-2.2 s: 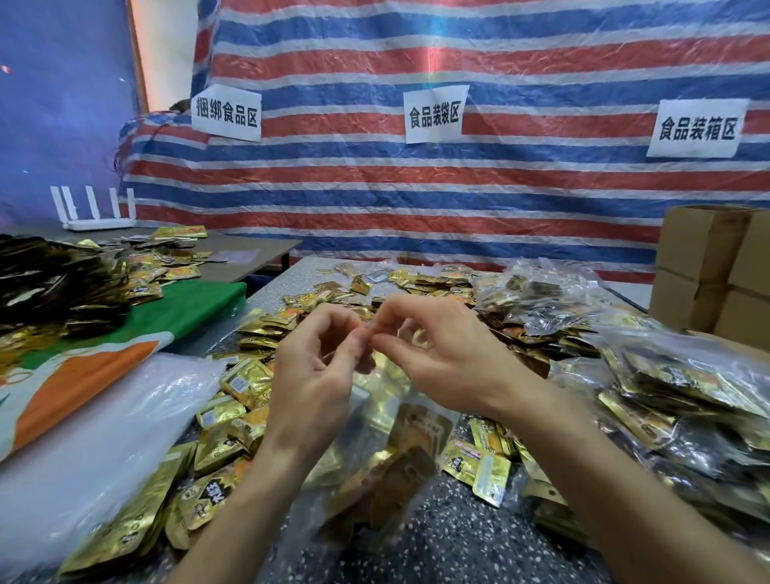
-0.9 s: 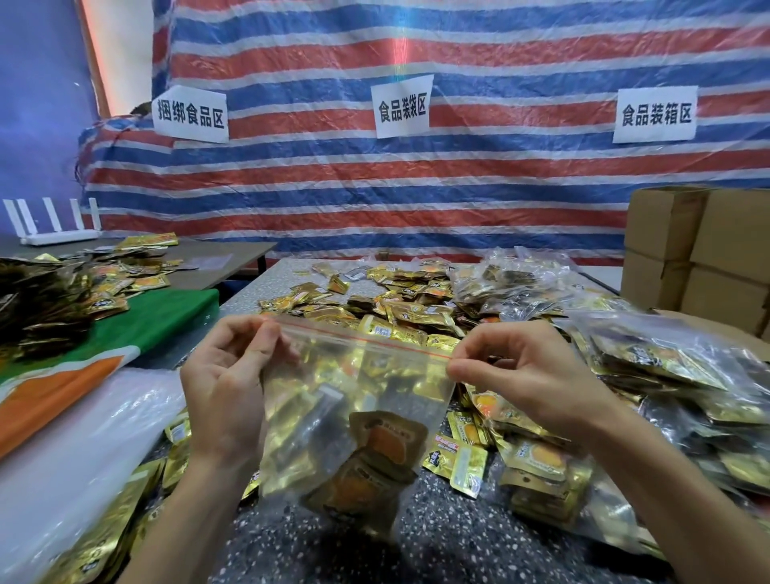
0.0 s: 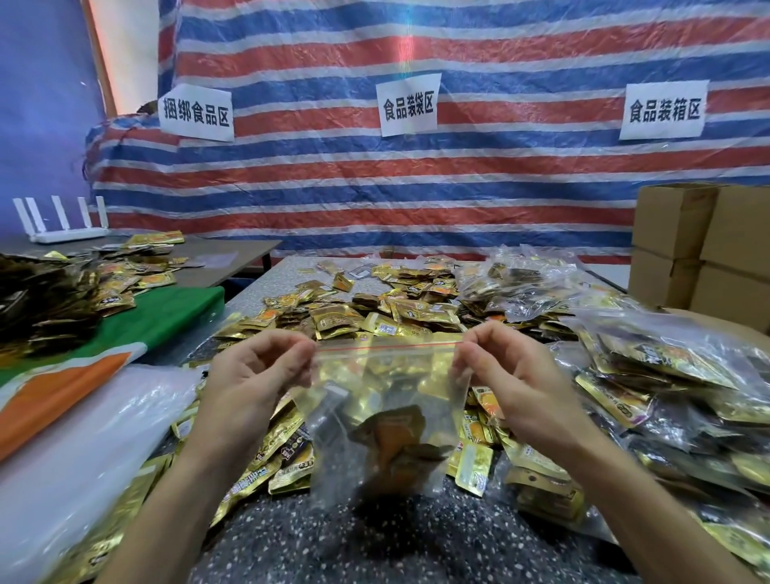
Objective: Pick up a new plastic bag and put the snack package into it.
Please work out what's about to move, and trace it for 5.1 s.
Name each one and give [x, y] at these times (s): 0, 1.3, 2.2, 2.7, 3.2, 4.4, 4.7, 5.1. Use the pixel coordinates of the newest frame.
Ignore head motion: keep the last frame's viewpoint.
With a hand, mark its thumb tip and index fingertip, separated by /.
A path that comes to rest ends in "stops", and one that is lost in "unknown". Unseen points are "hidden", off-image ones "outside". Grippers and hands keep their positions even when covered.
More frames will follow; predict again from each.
clear zip bag with red seal, filled with snacks: [383, 421] [383, 442] [382, 435] [382, 451] [384, 454] [389, 449] [392, 439] [402, 443]
left hand: [309, 350]/[320, 348] [407, 369]/[402, 365] [382, 372]/[384, 373] [421, 388]/[406, 376] [410, 374]/[404, 380] [407, 383]/[405, 382] [392, 380]/[392, 380] [405, 390]/[397, 382]
right hand: [460, 348]/[454, 359] [412, 360]/[410, 367] [426, 369]/[420, 370] [424, 363]/[423, 372] [408, 376]/[405, 382] [406, 381]/[407, 383] [418, 375]/[418, 375] [428, 378]/[429, 383]

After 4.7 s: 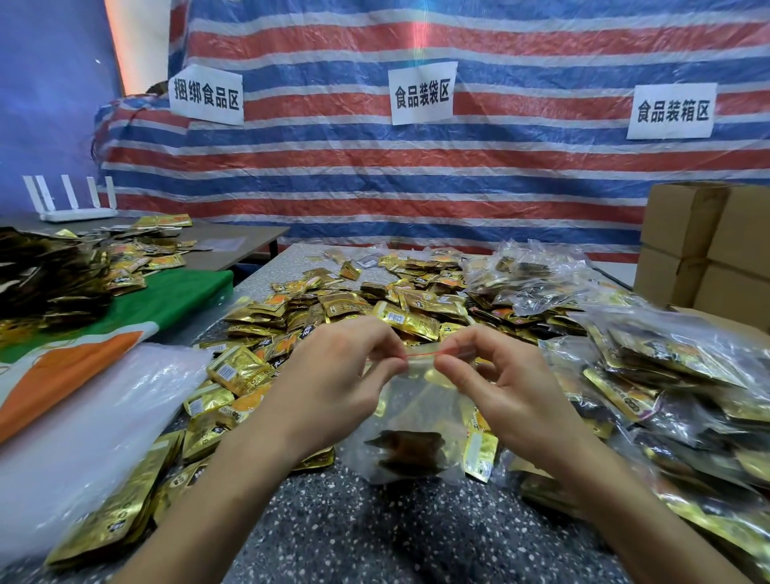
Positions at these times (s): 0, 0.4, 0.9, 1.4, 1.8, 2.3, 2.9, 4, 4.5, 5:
clear zip bag with red seal, filled with snacks: [407, 421] [417, 426] [418, 449] [425, 436] [435, 457] [426, 445] [370, 442] [363, 463] [357, 458] [370, 439]
left hand: [407, 365]/[407, 364] [421, 374]/[413, 366] [385, 372]/[385, 375] [405, 371]/[399, 355] [397, 358]/[393, 358] [396, 347]/[394, 349] [396, 335]/[396, 338] [398, 364]/[395, 371] [391, 349]/[385, 356] [376, 337]/[378, 348]
right hand: [433, 360]/[433, 360] [443, 363]/[445, 368] [406, 381]/[403, 358] [402, 364]/[407, 382] [398, 366]/[396, 368] [396, 349]/[403, 353] [404, 363]/[399, 363] [386, 376]/[388, 378] [400, 360]/[393, 367] [408, 359]/[406, 364]

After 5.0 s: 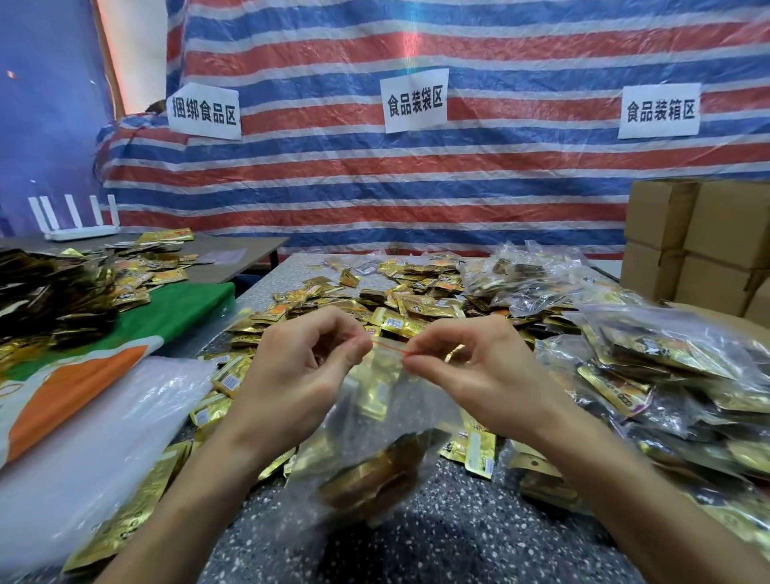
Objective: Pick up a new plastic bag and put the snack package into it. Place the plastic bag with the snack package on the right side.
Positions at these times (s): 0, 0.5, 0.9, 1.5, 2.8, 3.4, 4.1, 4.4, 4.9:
clear zip bag with red seal, filled with snacks: [367, 440] [370, 411] [382, 413] [633, 204] hidden hidden [607, 303] stops
clear plastic zip bag: hidden hidden hidden hidden [65, 452] [140, 414] [380, 407] [424, 469] outside
left hand: [371, 342]/[372, 353] [347, 324]/[353, 331] [390, 313]/[398, 318] [428, 351]/[427, 352] [235, 397]/[238, 385] [175, 431]/[150, 458] [309, 445]/[343, 420] [339, 469]/[372, 452] [429, 509]/[427, 489]
right hand: [402, 362]/[400, 367] [460, 376]/[457, 377] [479, 406]/[469, 392] [713, 155]/[713, 150] [382, 393]/[376, 382] [402, 423]/[392, 414] [448, 342]/[405, 415] [454, 440]/[451, 440] [400, 475]/[433, 508]

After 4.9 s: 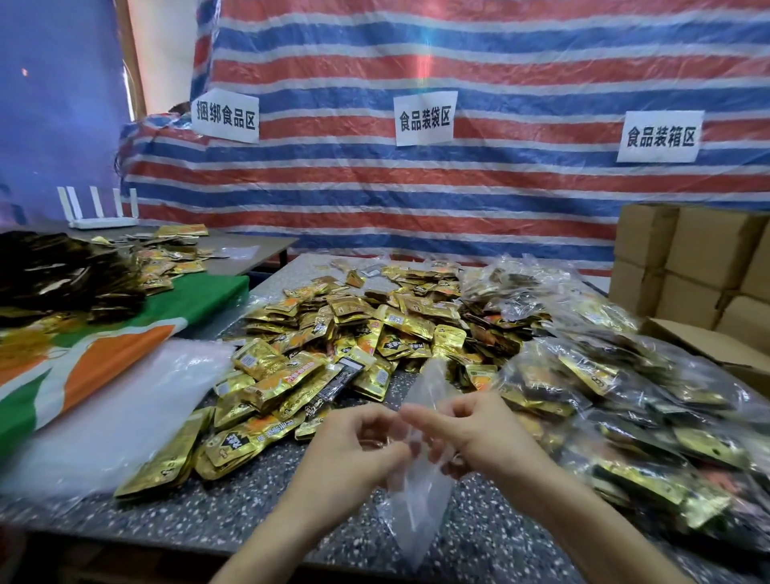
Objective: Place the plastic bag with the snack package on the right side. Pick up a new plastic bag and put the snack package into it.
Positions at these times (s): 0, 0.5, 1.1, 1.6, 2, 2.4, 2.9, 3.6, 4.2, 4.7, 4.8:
clear plastic zip bag: [421, 476] [371, 466] [354, 436] [283, 429] [289, 437] [292, 440] [313, 439] [347, 407] [346, 373] [360, 368] [356, 368]
long gold snack package bundle: [286, 380] [286, 380] [286, 380] [286, 380] [275, 384] [281, 386] [375, 284] [352, 398] [350, 388] [360, 405] [361, 408]
gold and orange snack package bundle: [241, 443] [241, 443] [241, 443] [241, 443] [241, 443] [241, 443] [241, 443] [241, 443] [241, 443] [250, 396] [252, 385]
left hand: [417, 448]/[417, 435] [354, 401]/[351, 393] [344, 455]/[339, 414] [251, 410]/[278, 429] [273, 435]/[300, 426] [284, 436]/[303, 426] [340, 446]/[333, 402] [361, 386]/[362, 359] [319, 365]/[348, 331] [290, 437]/[282, 419] [288, 456]/[279, 410]
right hand: [397, 415]/[421, 446] [437, 426]/[435, 397] [396, 394]/[400, 396] [323, 350]/[316, 353] [276, 408]/[272, 404] [288, 399]/[286, 372] [387, 300]/[379, 286] [415, 344]/[410, 325] [399, 331]/[393, 331] [420, 314]/[412, 314] [418, 316]/[411, 317]

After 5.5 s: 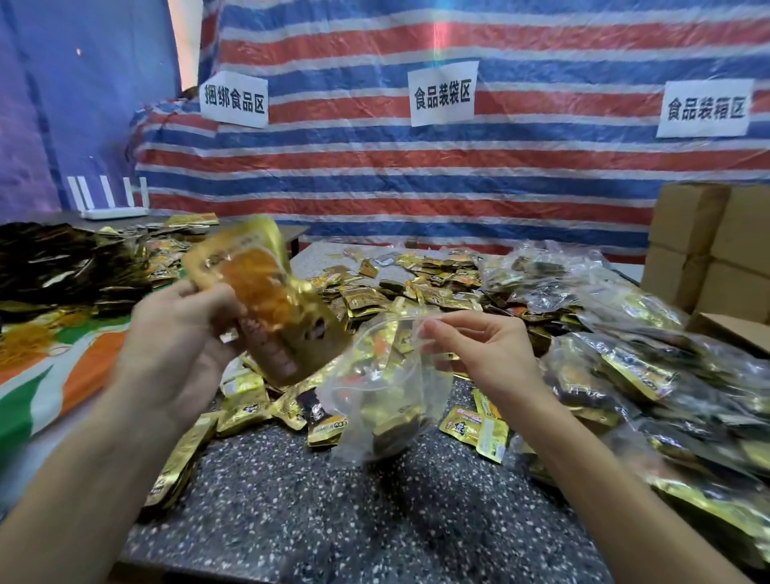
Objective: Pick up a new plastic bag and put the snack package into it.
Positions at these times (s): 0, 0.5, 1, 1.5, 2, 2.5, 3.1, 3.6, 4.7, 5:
clear plastic zip bag: [387, 388] [376, 391] [391, 379] [419, 370] [418, 378] [419, 381] [395, 396] [380, 421] [402, 415] [414, 412]
long gold snack package bundle: [395, 427] [368, 423] [386, 406] [409, 400] [413, 407] [403, 420] [373, 441] [372, 451] [385, 451] [387, 454]
gold and orange snack package bundle: [271, 301] [332, 304] [371, 382] [392, 376] [400, 387] [404, 391] [377, 405] [368, 432] [373, 422] [384, 420]
left hand: [245, 314]/[245, 284] [334, 306]/[333, 281] [395, 331]/[374, 328] [349, 312]/[362, 306] [346, 340]/[345, 339] [342, 341]/[343, 344] [338, 331]/[336, 328] [437, 325]/[422, 321] [430, 333]/[419, 335] [427, 337]/[413, 340]
right hand: [428, 324]/[424, 327] [423, 315]/[417, 317] [423, 302]/[412, 306] [476, 276]/[462, 283] [472, 300]/[463, 310] [473, 301]/[466, 312] [463, 313]/[454, 324] [427, 322]/[420, 326] [435, 333]/[434, 338] [446, 340]/[447, 345]

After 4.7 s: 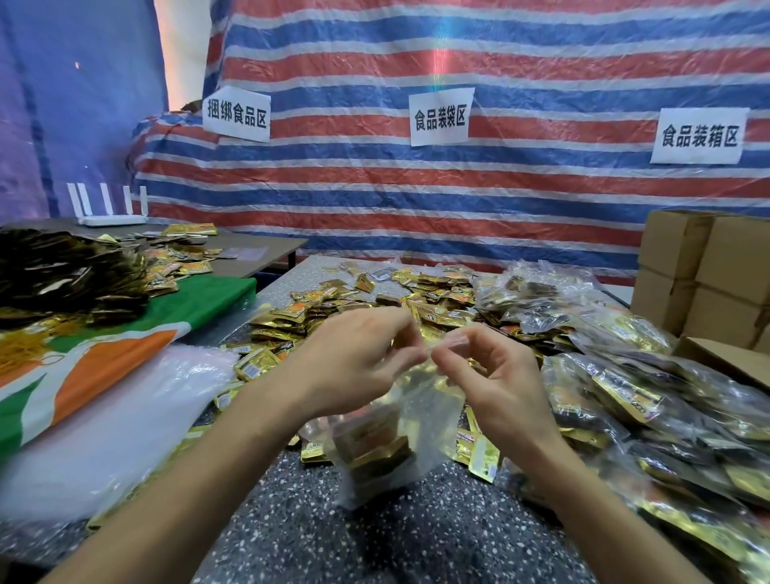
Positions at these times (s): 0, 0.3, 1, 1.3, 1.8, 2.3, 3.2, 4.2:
clear plastic zip bag: [397, 434] [409, 430] [434, 445] [436, 437] [441, 433] [440, 437] [450, 434] [391, 416]
long gold snack package bundle: [383, 470] [385, 472] [406, 476] [414, 478] [420, 475] [431, 480] [430, 479] [390, 473]
gold and orange snack package bundle: [369, 440] [381, 439] [406, 436] [415, 437] [422, 433] [429, 439] [430, 436] [384, 427]
left hand: [426, 353]/[415, 354] [423, 356]/[410, 359] [425, 364]/[409, 367] [415, 374]/[407, 369] [403, 365]/[394, 362] [399, 364]/[395, 366] [402, 348]/[395, 359] [361, 331]/[366, 339]
right hand: [431, 352]/[430, 357] [442, 360]/[442, 364] [429, 373]/[436, 376] [443, 373]/[451, 384] [442, 363]/[449, 370] [431, 370]/[436, 375] [450, 372]/[453, 379] [527, 441]/[528, 412]

